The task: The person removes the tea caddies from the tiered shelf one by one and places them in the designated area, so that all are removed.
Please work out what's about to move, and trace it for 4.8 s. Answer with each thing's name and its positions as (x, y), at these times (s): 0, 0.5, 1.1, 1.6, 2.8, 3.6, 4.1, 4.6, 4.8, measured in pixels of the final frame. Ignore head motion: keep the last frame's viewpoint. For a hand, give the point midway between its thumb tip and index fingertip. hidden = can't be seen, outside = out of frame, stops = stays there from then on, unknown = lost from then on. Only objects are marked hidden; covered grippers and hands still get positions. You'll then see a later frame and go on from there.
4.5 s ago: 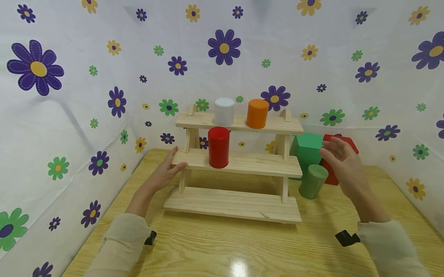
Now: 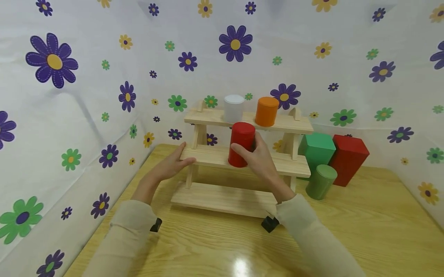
red cylindrical tea caddy: (241, 145) (260, 146) (280, 146) (303, 146) (354, 148) (394, 153) (399, 153) (395, 153) (389, 157)
right hand: (238, 139) (257, 139) (276, 138) (299, 138) (350, 140) (386, 143) (391, 143) (386, 143) (380, 147)

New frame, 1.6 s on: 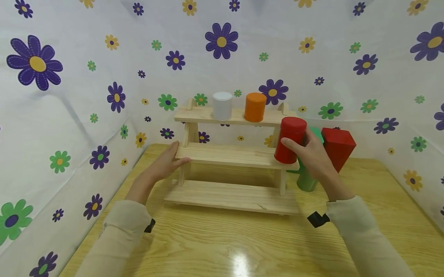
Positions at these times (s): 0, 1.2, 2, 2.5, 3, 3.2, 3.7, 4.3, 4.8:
red cylindrical tea caddy: (290, 140) (339, 141) (377, 143) (382, 144) (378, 144) (372, 148) (359, 159) (349, 168) (340, 177)
right hand: (286, 132) (335, 133) (370, 135) (374, 134) (370, 134) (365, 138) (349, 151) (341, 160) (331, 169)

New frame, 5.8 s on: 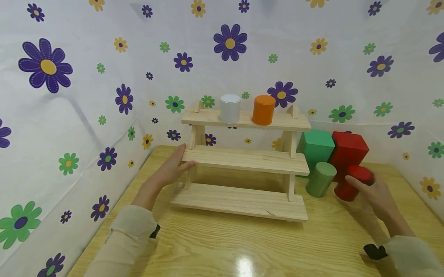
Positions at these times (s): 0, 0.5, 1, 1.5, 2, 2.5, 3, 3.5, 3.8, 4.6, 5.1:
right hand: (350, 172) (361, 164) (366, 155) (367, 142) (366, 131) (363, 126) (347, 119) (321, 111) (308, 108) (276, 105) (260, 107)

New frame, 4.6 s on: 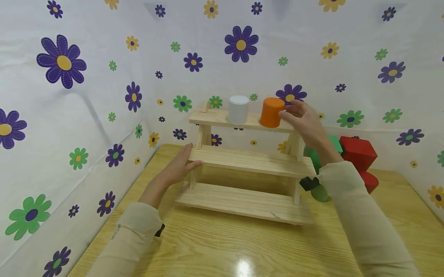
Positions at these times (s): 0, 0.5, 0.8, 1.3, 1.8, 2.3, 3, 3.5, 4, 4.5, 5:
orange cylindrical tea caddy: (272, 112) (272, 113) (271, 113) (276, 113) (292, 112) (310, 114) (335, 116) (342, 117) (343, 123) (346, 135) (345, 147)
right hand: (285, 107) (269, 108) (269, 109) (274, 109) (291, 107) (309, 106) (333, 109) (340, 109) (341, 117) (345, 128) (342, 140)

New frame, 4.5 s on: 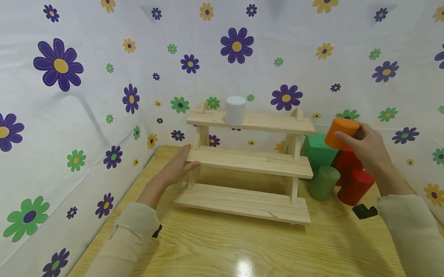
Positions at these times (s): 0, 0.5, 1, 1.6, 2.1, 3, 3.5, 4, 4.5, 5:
orange cylindrical tea caddy: (341, 134) (340, 146) (342, 157) (340, 174) (336, 192) (331, 212) stops
right hand: (340, 128) (337, 139) (339, 151) (336, 167) (332, 184) (328, 206) (328, 202) (331, 193) (333, 178) (333, 167)

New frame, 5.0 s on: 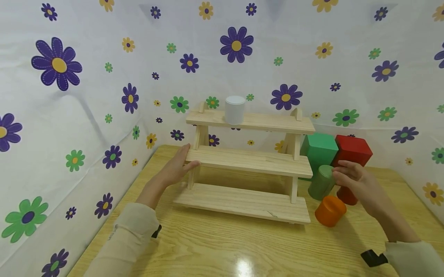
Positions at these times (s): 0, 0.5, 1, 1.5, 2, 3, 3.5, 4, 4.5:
right hand: (333, 167) (331, 154) (332, 140) (332, 126) (327, 118) (296, 110) (274, 108) (255, 107) (238, 106)

